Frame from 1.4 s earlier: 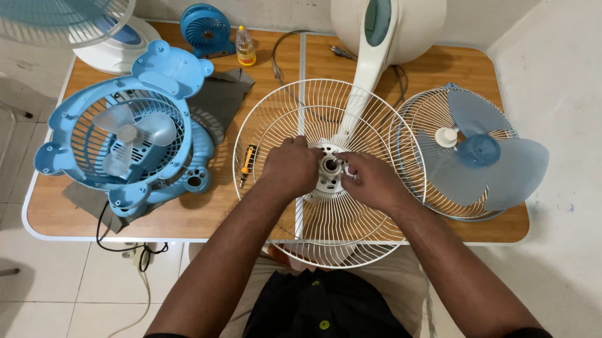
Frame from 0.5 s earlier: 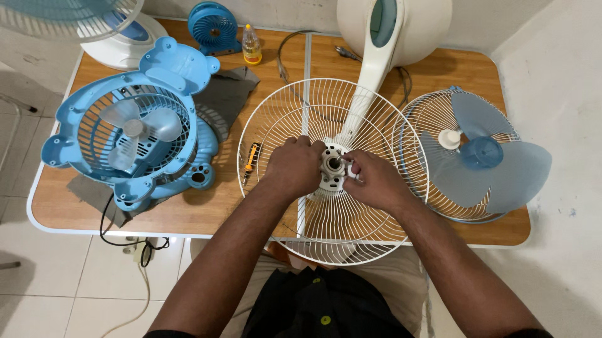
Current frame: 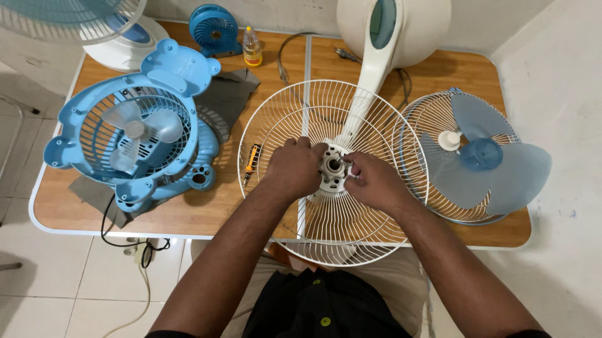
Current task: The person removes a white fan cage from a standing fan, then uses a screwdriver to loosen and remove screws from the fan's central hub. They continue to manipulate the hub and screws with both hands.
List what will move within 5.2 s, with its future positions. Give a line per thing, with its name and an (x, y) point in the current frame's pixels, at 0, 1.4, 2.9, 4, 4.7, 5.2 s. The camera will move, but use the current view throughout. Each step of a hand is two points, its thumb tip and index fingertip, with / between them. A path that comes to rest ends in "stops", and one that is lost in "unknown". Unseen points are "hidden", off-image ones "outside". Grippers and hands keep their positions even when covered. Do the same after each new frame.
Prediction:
left hand: (316, 175)/(321, 150) (318, 175)/(317, 159) (328, 200)/(311, 148) stops
right hand: (347, 184)/(345, 160) (342, 187)/(350, 157) (342, 199)/(342, 186) (334, 192)/(323, 166) (343, 196)/(331, 172) (343, 195)/(354, 186)

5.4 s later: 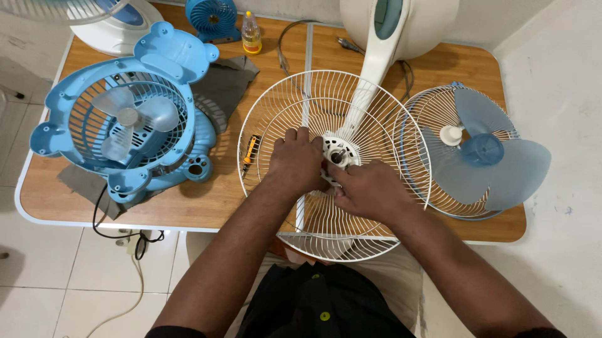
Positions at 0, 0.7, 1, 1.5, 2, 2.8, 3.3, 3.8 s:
white wire rear fan cage: (335, 165) (335, 167) (330, 169) (319, 166) (310, 165) (326, 165) (340, 164) (336, 164)
white star-shaped lock nut: (337, 159) (338, 159) (352, 153) (472, 157) (471, 154) (489, 151) stops
left hand: (330, 194)/(313, 144) (330, 195)/(316, 146) (325, 198)/(315, 149) (384, 175)/(380, 132) (402, 184)/(401, 149) (298, 179)/(291, 145) (284, 156)/(241, 114) (252, 139)/(251, 124)
right hand: (339, 192)/(334, 169) (338, 178)/(346, 153) (348, 174)/(357, 149) (456, 165)/(478, 154) (452, 164)/(484, 151) (337, 175)/(339, 148) (342, 173)/(345, 156) (406, 146)/(415, 135)

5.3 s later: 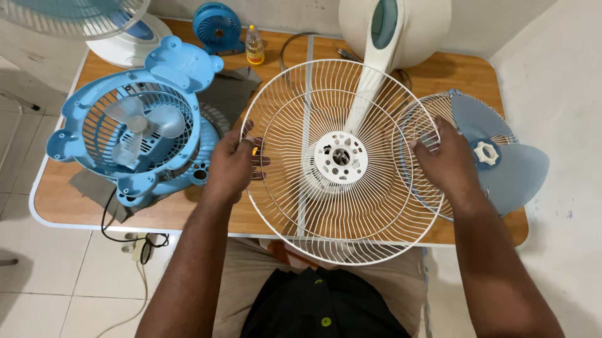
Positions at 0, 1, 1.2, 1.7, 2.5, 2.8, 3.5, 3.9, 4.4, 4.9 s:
white wire rear fan cage: (341, 160) (395, 126) (432, 126) (486, 119) (486, 110) (504, 93) (485, 91) (484, 96) (477, 100) (473, 102)
left hand: (250, 139)/(254, 126) (294, 123)/(295, 104) (335, 118)/(333, 98) (417, 107)/(412, 96) (424, 97)/(414, 94) (436, 63)/(434, 71) (450, 64)/(436, 65) (450, 71)/(419, 70) (406, 63)/(378, 57) (406, 88)/(381, 77)
right hand: (415, 144)/(437, 119) (411, 231)/(407, 219) (453, 232)/(460, 220) (509, 200)/(527, 189) (523, 166)/(538, 148) (539, 151)/(556, 134) (515, 139)/(529, 131) (502, 147)/(513, 138) (488, 153)/(499, 141) (480, 157)/(489, 146)

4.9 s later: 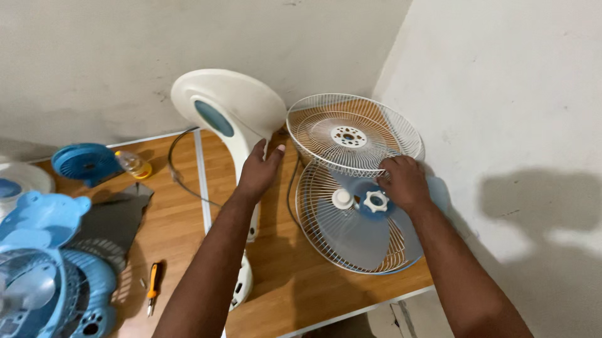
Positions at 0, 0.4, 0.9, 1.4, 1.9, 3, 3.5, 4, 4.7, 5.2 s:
white wire rear fan cage: (352, 135) (349, 141) (349, 121) stops
orange and black screwdriver: (153, 286) (153, 286) (153, 286) (153, 286) (170, 263) (244, 251) (256, 245) (236, 259) (239, 259) (236, 263)
left hand: (282, 149)/(262, 141) (252, 178)/(238, 168) (214, 236)/(213, 223) (250, 290)/(206, 241) (186, 271)/(172, 262) (249, 270)/(245, 248) (266, 293)/(222, 236) (267, 292)/(223, 237) (264, 290)/(221, 236) (263, 280)/(223, 240)
right hand: (378, 181)/(382, 168) (374, 183)/(377, 158) (269, 255)/(270, 231) (258, 258)/(271, 220) (262, 265)/(274, 223) (273, 235)/(271, 227) (284, 237)/(284, 216) (265, 254)/(260, 234) (261, 248)/(252, 233) (255, 250)/(259, 232)

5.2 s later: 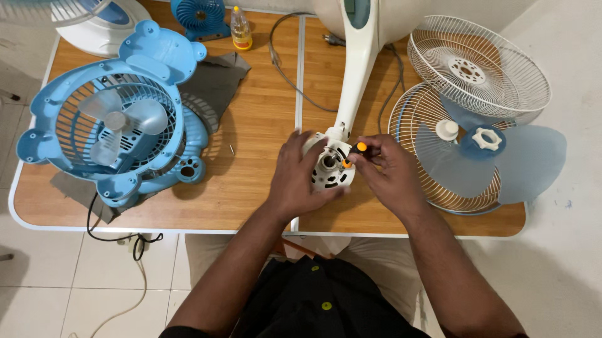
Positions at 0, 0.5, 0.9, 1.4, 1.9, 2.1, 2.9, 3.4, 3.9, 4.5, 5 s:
orange and black screwdriver: (354, 156) (353, 156) (354, 153) (354, 154) (344, 161) (346, 160) (337, 163) (341, 160) (346, 158) (341, 163) (338, 165)
left hand: (343, 190)/(323, 139) (349, 173)/(347, 155) (351, 168)/(350, 162) (348, 166)/(351, 161) (335, 163)/(349, 158) (336, 167)/(346, 159) (332, 169)/(343, 159) (340, 171)/(345, 157) (335, 169)/(346, 156) (339, 198)/(324, 143) (338, 197)/(323, 141)
right hand: (352, 158)/(359, 143) (357, 162)/(360, 145) (348, 161)/(365, 146) (347, 161)/(350, 145) (347, 166)/(348, 154) (354, 164)/(346, 154) (341, 162)/(335, 154) (337, 155)/(364, 152) (353, 164)/(358, 150) (350, 168)/(347, 159) (348, 165)/(341, 158)

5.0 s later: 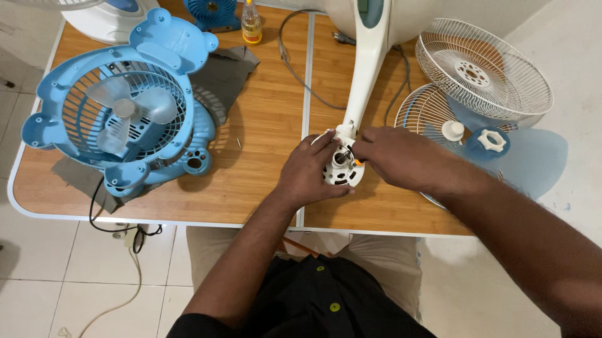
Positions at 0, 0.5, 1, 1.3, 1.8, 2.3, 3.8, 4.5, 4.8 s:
orange and black screwdriver: (358, 161) (362, 160) (362, 160) (356, 158) (363, 156) (372, 148) (362, 151) stops
left hand: (350, 195)/(336, 139) (348, 194)/(334, 139) (349, 193)/(335, 138) (349, 192)/(336, 137) (361, 166)/(357, 156) (363, 164)/(360, 157) (358, 164)/(356, 159) stops
right hand: (365, 162)/(357, 156) (364, 161)/(377, 154) (366, 153)/(378, 143) (359, 164)/(360, 147) (364, 148)/(394, 153) (372, 163)/(372, 137) (365, 160)/(356, 143) (367, 157)/(358, 141) (370, 155)/(369, 141)

